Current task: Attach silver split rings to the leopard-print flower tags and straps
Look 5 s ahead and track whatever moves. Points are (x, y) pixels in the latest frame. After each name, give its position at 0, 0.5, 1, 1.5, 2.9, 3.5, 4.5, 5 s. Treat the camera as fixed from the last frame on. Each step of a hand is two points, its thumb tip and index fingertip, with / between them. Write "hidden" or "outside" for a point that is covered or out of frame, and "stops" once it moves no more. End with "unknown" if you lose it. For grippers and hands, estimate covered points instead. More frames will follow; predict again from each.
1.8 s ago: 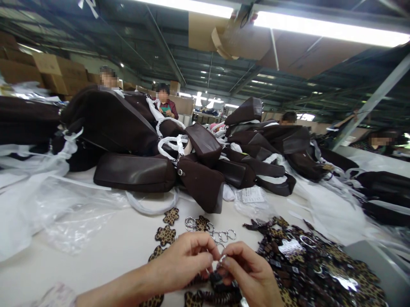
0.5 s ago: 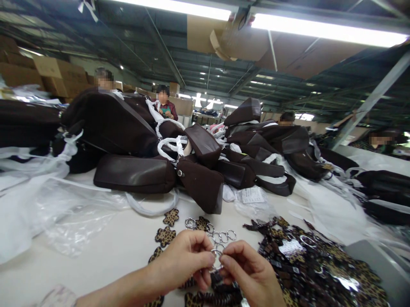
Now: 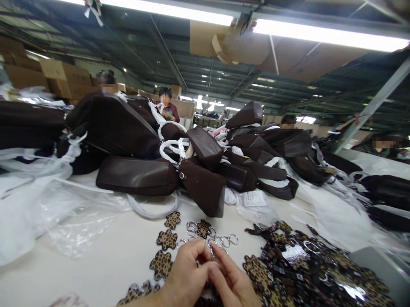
silver split ring: (210, 251) (218, 260) (216, 267) (236, 261) (220, 293) (210, 288) (241, 269) (233, 279)
leopard-print flower tag: hidden hidden hidden hidden (192, 277) (194, 270) (228, 303) (223, 305)
left hand: (212, 266)/(207, 269) (214, 258)/(215, 263) (220, 261)/(213, 263) (204, 251)/(210, 263) (202, 292)/(202, 270) (202, 283)/(202, 274) (199, 253)/(199, 257) (192, 277)/(193, 285)
right hand: (215, 260)/(207, 245) (219, 253)/(209, 264) (216, 273)/(215, 266) (237, 264)/(240, 265) (220, 304)/(226, 301) (211, 296)/(214, 292) (241, 277)/(242, 281) unknown

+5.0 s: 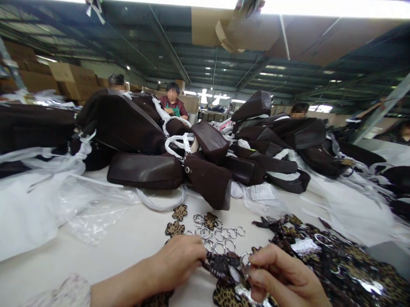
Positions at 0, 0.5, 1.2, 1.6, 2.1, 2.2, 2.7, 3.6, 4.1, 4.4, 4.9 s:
silver split ring: (240, 267) (232, 276) (231, 280) (228, 284) (225, 281) (224, 281) (225, 287) (225, 283) (226, 274) (225, 279) (243, 243)
leopard-print flower tag: (230, 290) (225, 292) (221, 295) (222, 297) (221, 298) (221, 299) (221, 302) (221, 300) (225, 299) (225, 300) (239, 270)
dark braided strap: (221, 264) (219, 277) (212, 285) (216, 280) (205, 280) (204, 281) (206, 275) (211, 271) (216, 272) (217, 281) (218, 262)
left hand: (199, 264)/(201, 272) (226, 267)/(236, 264) (225, 276)/(230, 268) (221, 269)/(228, 274) (225, 269)/(226, 266) (224, 267)/(226, 266) (222, 268)/(226, 270) (220, 267)/(231, 275) (216, 276)/(229, 262) (213, 274)/(229, 273) (213, 257)/(220, 241)

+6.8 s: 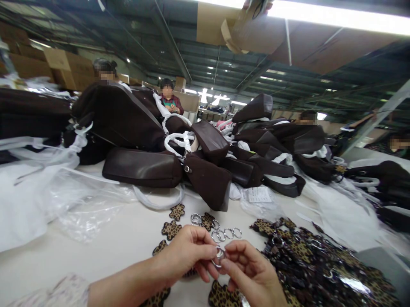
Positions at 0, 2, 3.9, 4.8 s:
silver split ring: (218, 257) (227, 263) (223, 273) (222, 264)
left hand: (222, 251)/(217, 253) (228, 256)/(215, 266) (216, 256)/(214, 249) (226, 264)/(217, 269)
right hand: (222, 258)/(223, 254) (219, 280)/(218, 257) (231, 260)/(228, 265) (223, 275)/(222, 268)

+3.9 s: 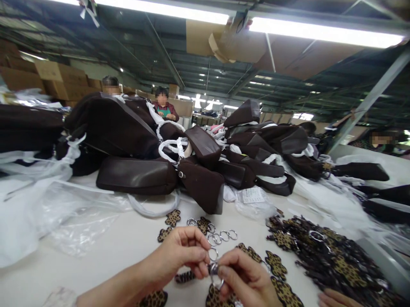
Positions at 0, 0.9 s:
silver split ring: (216, 275) (215, 266)
left hand: (209, 259)/(207, 252) (218, 266)/(210, 271)
right hand: (223, 261)/(221, 267) (217, 278)/(215, 271)

